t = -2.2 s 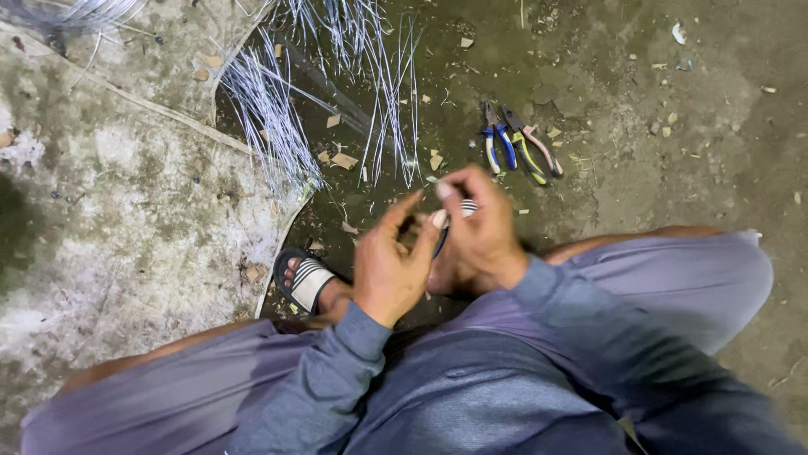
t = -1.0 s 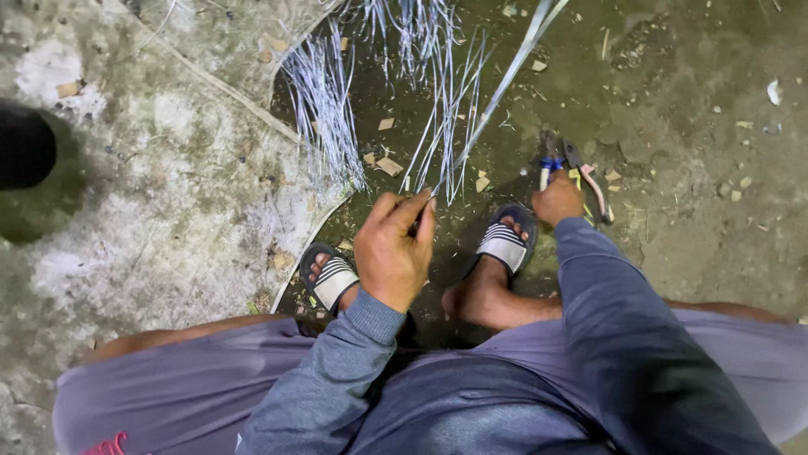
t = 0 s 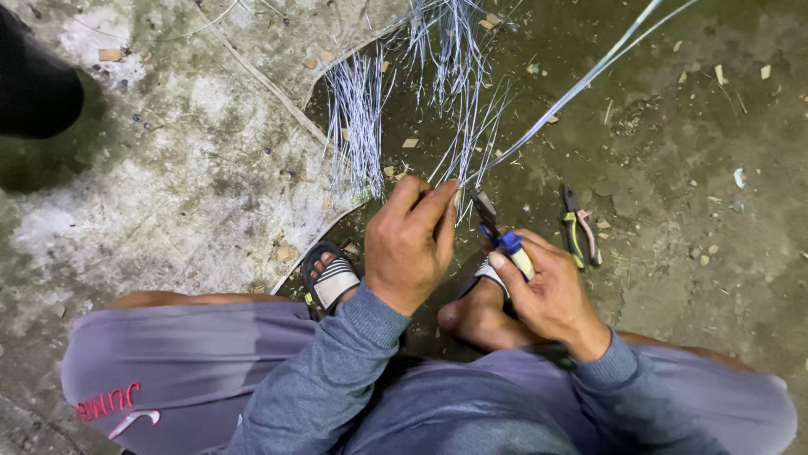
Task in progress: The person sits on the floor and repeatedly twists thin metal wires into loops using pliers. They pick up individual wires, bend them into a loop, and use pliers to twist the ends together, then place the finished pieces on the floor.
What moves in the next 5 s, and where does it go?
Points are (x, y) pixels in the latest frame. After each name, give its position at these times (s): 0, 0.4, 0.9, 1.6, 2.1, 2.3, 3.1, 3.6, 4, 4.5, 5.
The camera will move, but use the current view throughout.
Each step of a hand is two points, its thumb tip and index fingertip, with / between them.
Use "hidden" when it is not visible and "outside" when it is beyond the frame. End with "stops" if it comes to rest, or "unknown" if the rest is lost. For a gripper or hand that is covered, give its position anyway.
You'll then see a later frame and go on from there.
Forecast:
blue and white handled pliers: (504, 236) (506, 236) (508, 237) (524, 263) (517, 263) (514, 265) (523, 264) (522, 260) (523, 261) (516, 255) (525, 217)
bunch of long silver wires: (561, 102) (588, 118) (588, 118) (602, 131) (594, 136) (592, 140) (594, 128) (598, 126) (582, 123) (577, 127) (552, 132)
left hand: (453, 204)/(454, 182) (460, 215)/(464, 191) (461, 213)/(463, 192) (471, 230)/(474, 238) (476, 232)/(474, 239) (475, 231)/(478, 240) (481, 227)/(490, 244) (479, 236)/(484, 215) (485, 230)/(488, 228) (481, 224)/(489, 234) (475, 222)/(491, 222)
right hand: (494, 260)/(495, 249) (499, 257)/(503, 245) (501, 259)/(507, 244) (516, 273)/(519, 259) (508, 286)/(498, 271) (505, 287)/(503, 274) (511, 279)/(515, 267) (510, 277)/(515, 266) (509, 277)/(511, 262) (508, 273)/(508, 259) (517, 236)/(522, 236)

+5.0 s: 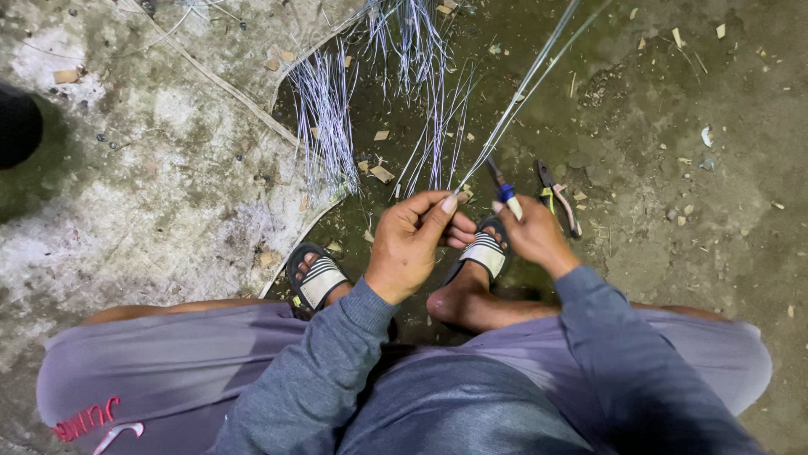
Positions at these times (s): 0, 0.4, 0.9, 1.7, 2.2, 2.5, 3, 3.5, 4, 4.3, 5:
blue and white handled pliers: (504, 191) (523, 194) (532, 196) stops
bunch of long silver wires: (518, 101) (516, 97) (501, 108) (462, 90) hidden hidden hidden hidden hidden hidden hidden
short thin tie wire: hidden hidden hidden hidden hidden hidden hidden hidden (298, 158) (309, 143) hidden
left hand: (448, 202)/(465, 201) (437, 199)/(451, 193) (450, 209)/(457, 213) (403, 201)/(393, 203) (330, 201)/(312, 190) (334, 200)/(331, 197) (330, 193)/(323, 194) (291, 176)/(286, 173) (276, 155)/(268, 157) (258, 126)/(256, 137) (353, 154)/(356, 126)
right hand: (497, 211)/(502, 210) (518, 204)/(534, 201) (458, 195)/(454, 199) (455, 158)/(452, 162) (461, 155)/(471, 153) (463, 203)/(473, 205) (456, 202)/(462, 194) (423, 214)/(397, 192) (529, 187)/(525, 182) (512, 198)/(515, 198) (469, 207)/(462, 201)

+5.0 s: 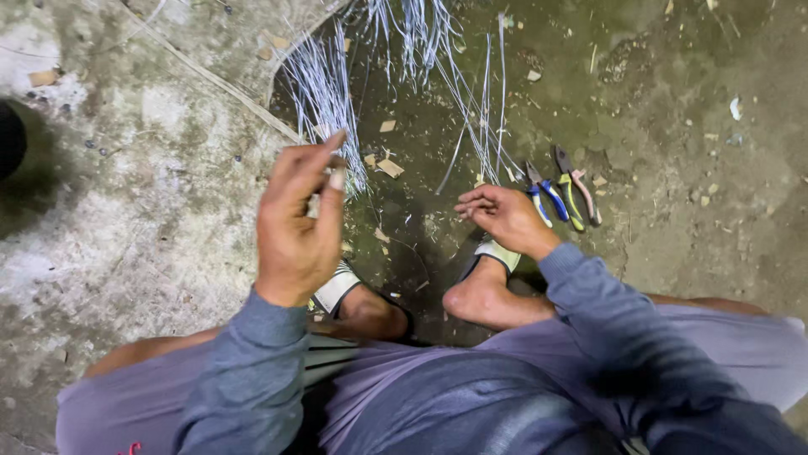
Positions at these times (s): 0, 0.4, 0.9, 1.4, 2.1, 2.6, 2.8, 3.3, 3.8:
bunch of looped silver wires: (467, 133) (443, 146) (427, 166) (428, 181) (455, 128) (460, 121) (460, 119) (464, 121) (460, 148)
left hand: (338, 175)/(339, 143) (375, 191)/(376, 168) (394, 210)/(393, 191) (418, 215)/(439, 200) (412, 199)/(442, 190) (412, 200)/(443, 201) (413, 201)/(442, 203) (415, 202)/(440, 211) (413, 219)/(430, 237)
right hand: (471, 208)/(464, 201) (425, 217)/(419, 206) (423, 209)/(421, 202) (455, 158)/(445, 150) outside outside outside outside (542, 53)/(519, 57)

